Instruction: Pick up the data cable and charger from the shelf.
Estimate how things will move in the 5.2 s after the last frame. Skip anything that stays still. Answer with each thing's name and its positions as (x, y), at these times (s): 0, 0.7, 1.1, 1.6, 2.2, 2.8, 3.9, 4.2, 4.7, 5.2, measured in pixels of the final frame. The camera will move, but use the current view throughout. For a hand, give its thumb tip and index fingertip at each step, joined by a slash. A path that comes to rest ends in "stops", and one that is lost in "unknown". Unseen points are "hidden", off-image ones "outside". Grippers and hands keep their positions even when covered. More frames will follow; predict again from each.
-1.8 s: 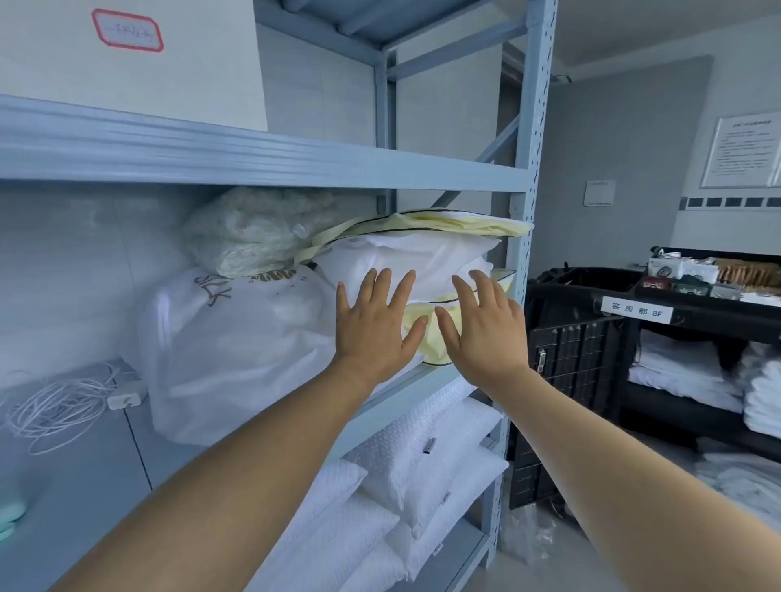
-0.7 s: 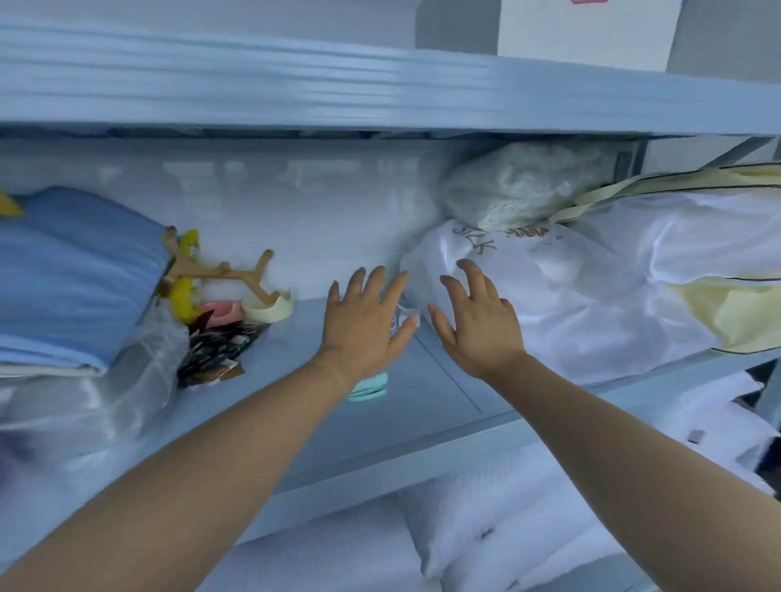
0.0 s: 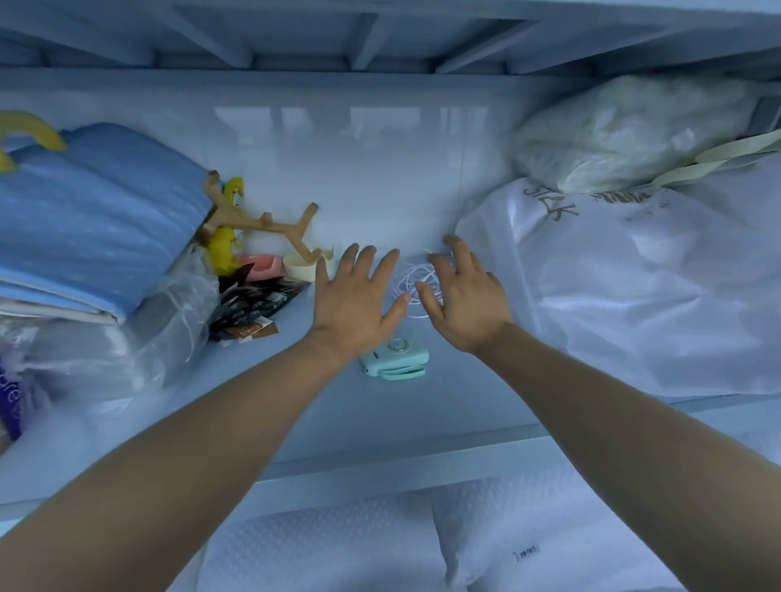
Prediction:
white data cable with charger plug: (417, 288) (417, 288) (417, 288) (417, 288) (417, 288) (422, 295) (426, 301) (420, 304) (417, 302) (424, 302)
mint green portable charger: (397, 358) (397, 358) (397, 358) (375, 339) (347, 324) stops
left hand: (402, 292)/(390, 248) (418, 337)/(405, 309) (393, 322)/(372, 321) (386, 307)/(378, 297) (413, 330)/(422, 309) (412, 324)/(419, 298) (427, 320)/(432, 283) (420, 329)/(422, 288) (421, 326)/(418, 284) (431, 309)/(424, 282)
right hand: (421, 283)/(433, 258) (420, 310)/(417, 287) (419, 304)/(412, 279) (426, 318)/(418, 298) (428, 331)/(436, 294) (421, 314)/(427, 292) (441, 279)/(442, 266) (430, 296)/(438, 285) (421, 293)/(424, 280) (435, 292)/(425, 280)

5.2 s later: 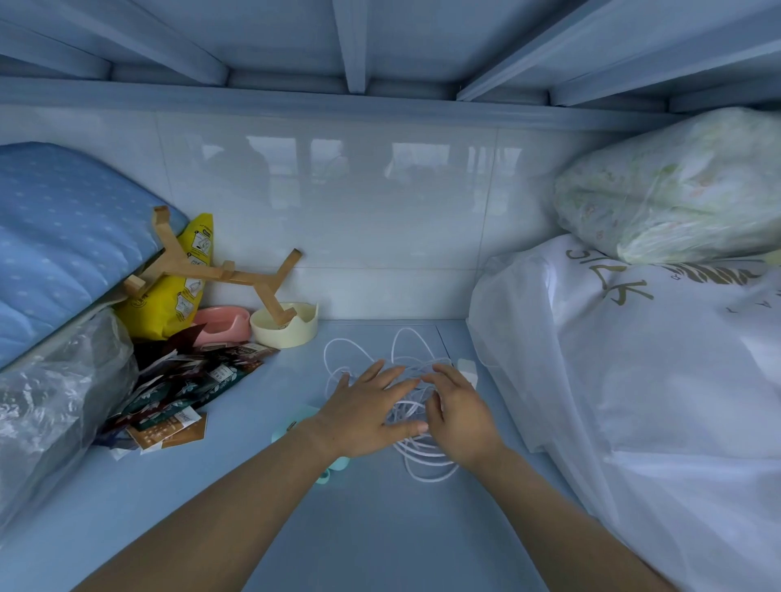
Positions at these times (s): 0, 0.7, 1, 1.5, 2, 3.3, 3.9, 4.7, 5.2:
white data cable with charger plug: (417, 405) (427, 409) (420, 408) (402, 405) (379, 399) (410, 415) (411, 431) (327, 460) (307, 461)
mint green portable charger: (307, 439) (307, 439) (307, 439) (307, 439) (346, 435) (360, 409) (364, 438) (291, 510) (291, 502)
left hand: (424, 427)/(419, 375) (411, 419)/(412, 381) (409, 429)/(412, 402) (408, 432)/(397, 393) (365, 452)/(356, 400) (389, 425)/(357, 383) (388, 458)/(379, 409) (259, 508)/(323, 479) (302, 540)/(313, 483)
right hand: (433, 393)/(421, 372) (460, 395)/(447, 371) (455, 399)/(442, 382) (430, 407)/(409, 390) (377, 448)/(389, 384) (421, 454)/(410, 403) (386, 458)/(405, 396) (333, 498)/(381, 425) (316, 503)/(369, 420)

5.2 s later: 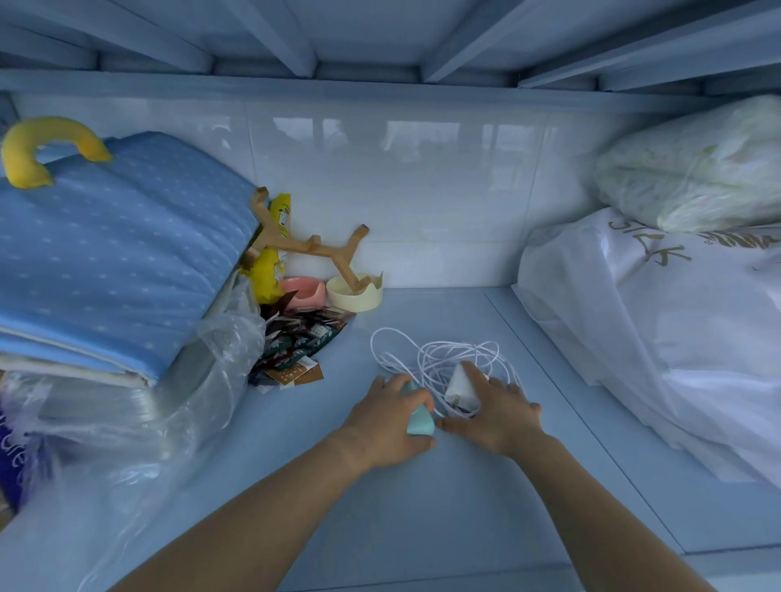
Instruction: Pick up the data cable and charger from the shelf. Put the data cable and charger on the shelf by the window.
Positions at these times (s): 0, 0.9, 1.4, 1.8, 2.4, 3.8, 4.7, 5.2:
white data cable with charger plug: (455, 375) (470, 388) (541, 433) outside hidden hidden hidden hidden
mint green portable charger: (416, 417) (416, 422) (475, 460) outside hidden hidden hidden hidden
left hand: (433, 441)/(430, 405) (423, 438)/(426, 419) (487, 486)/(488, 477) outside unknown
right hand: (436, 418)/(463, 360) (456, 426)/(474, 381) (532, 488)/(549, 430) outside unknown

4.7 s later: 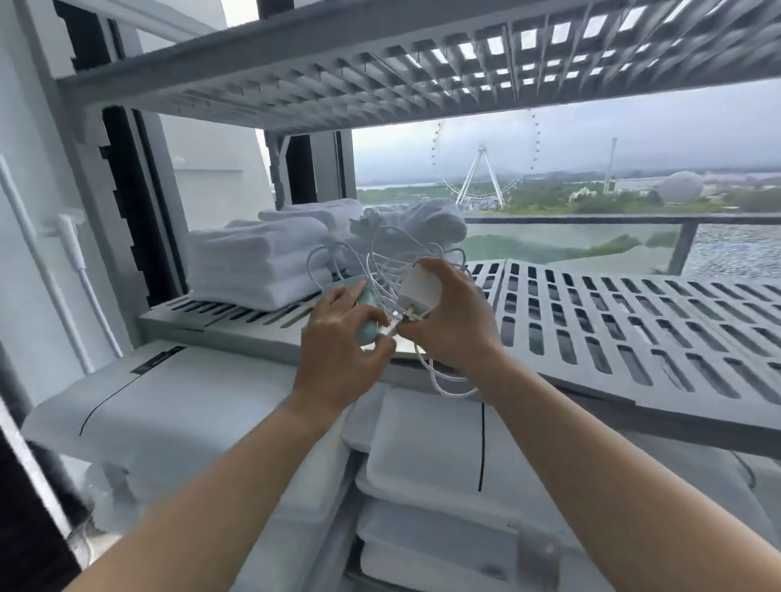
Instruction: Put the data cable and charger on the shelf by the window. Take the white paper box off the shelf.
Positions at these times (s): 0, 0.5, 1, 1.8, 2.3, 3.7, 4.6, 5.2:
white data cable with charger plug: (409, 281) (545, 264) (697, 249) (746, 290) (747, 303) outside hidden hidden
mint green portable charger: (365, 314) (503, 288) (659, 268) (720, 323) (680, 324) (710, 330) hidden hidden
left hand: (385, 337)/(386, 323) (510, 313)/(512, 305) (652, 293)/(651, 284) (691, 337)/(689, 335) (659, 343)/(653, 318) (526, 392)/(497, 369) unknown
right hand: (395, 321)/(414, 261) (514, 301)/(535, 247) (650, 284)/(663, 237) (684, 323)/(698, 283) (704, 358)/(669, 290) (539, 385)/(509, 349) unknown

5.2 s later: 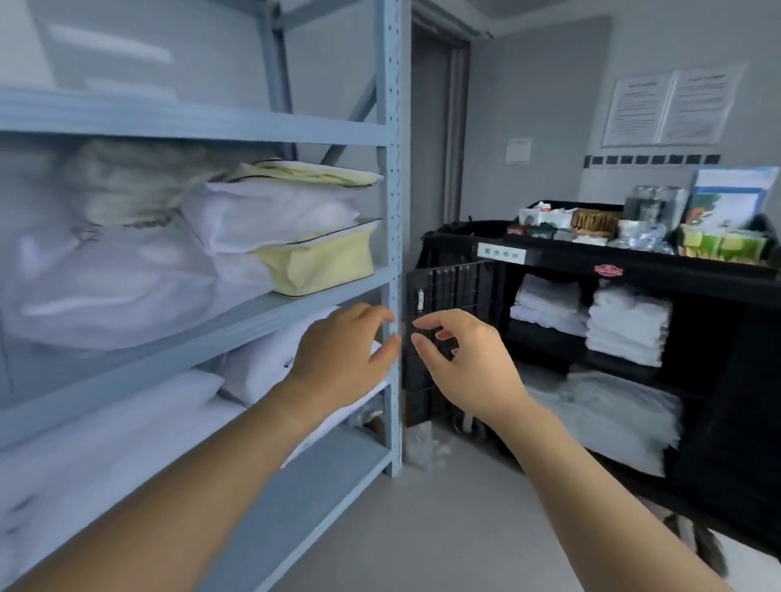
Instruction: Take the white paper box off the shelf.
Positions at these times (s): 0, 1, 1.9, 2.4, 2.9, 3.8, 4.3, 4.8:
white paper box with red label: (20, 46) (20, 46) (20, 46) (20, 46) outside outside outside outside
left hand: (398, 334)/(393, 318) (51, 165)/(52, 152) outside outside outside outside outside outside
right hand: (414, 336)/(412, 323) (64, 173)/(65, 171) outside outside outside outside outside outside

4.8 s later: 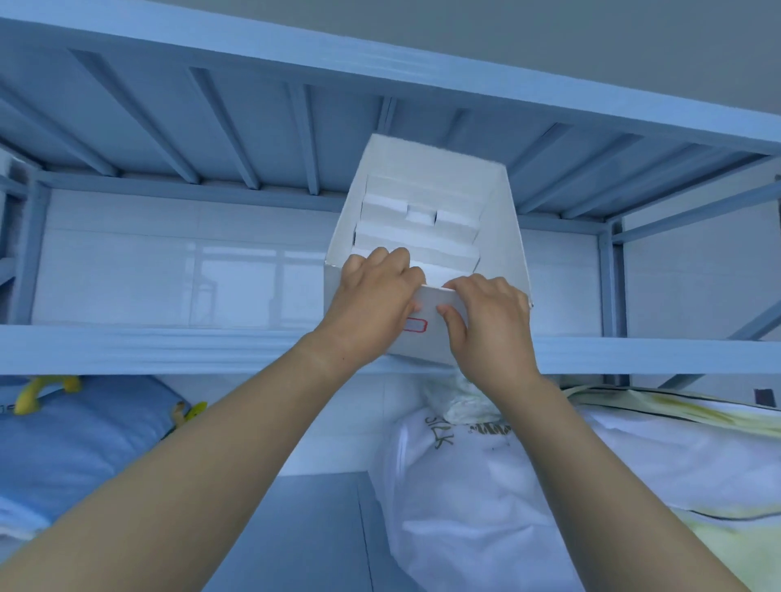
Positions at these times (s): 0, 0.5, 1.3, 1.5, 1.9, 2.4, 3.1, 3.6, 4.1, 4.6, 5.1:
white paper box with red label: (425, 254) (390, 306) (441, 442) outside hidden hidden hidden hidden hidden hidden hidden
left hand: (416, 290)/(412, 282) (384, 357)/(378, 346) outside/(430, 571) outside unknown
right hand: (445, 302)/(447, 292) (403, 373)/(416, 352) (479, 576)/(496, 555) outside unknown

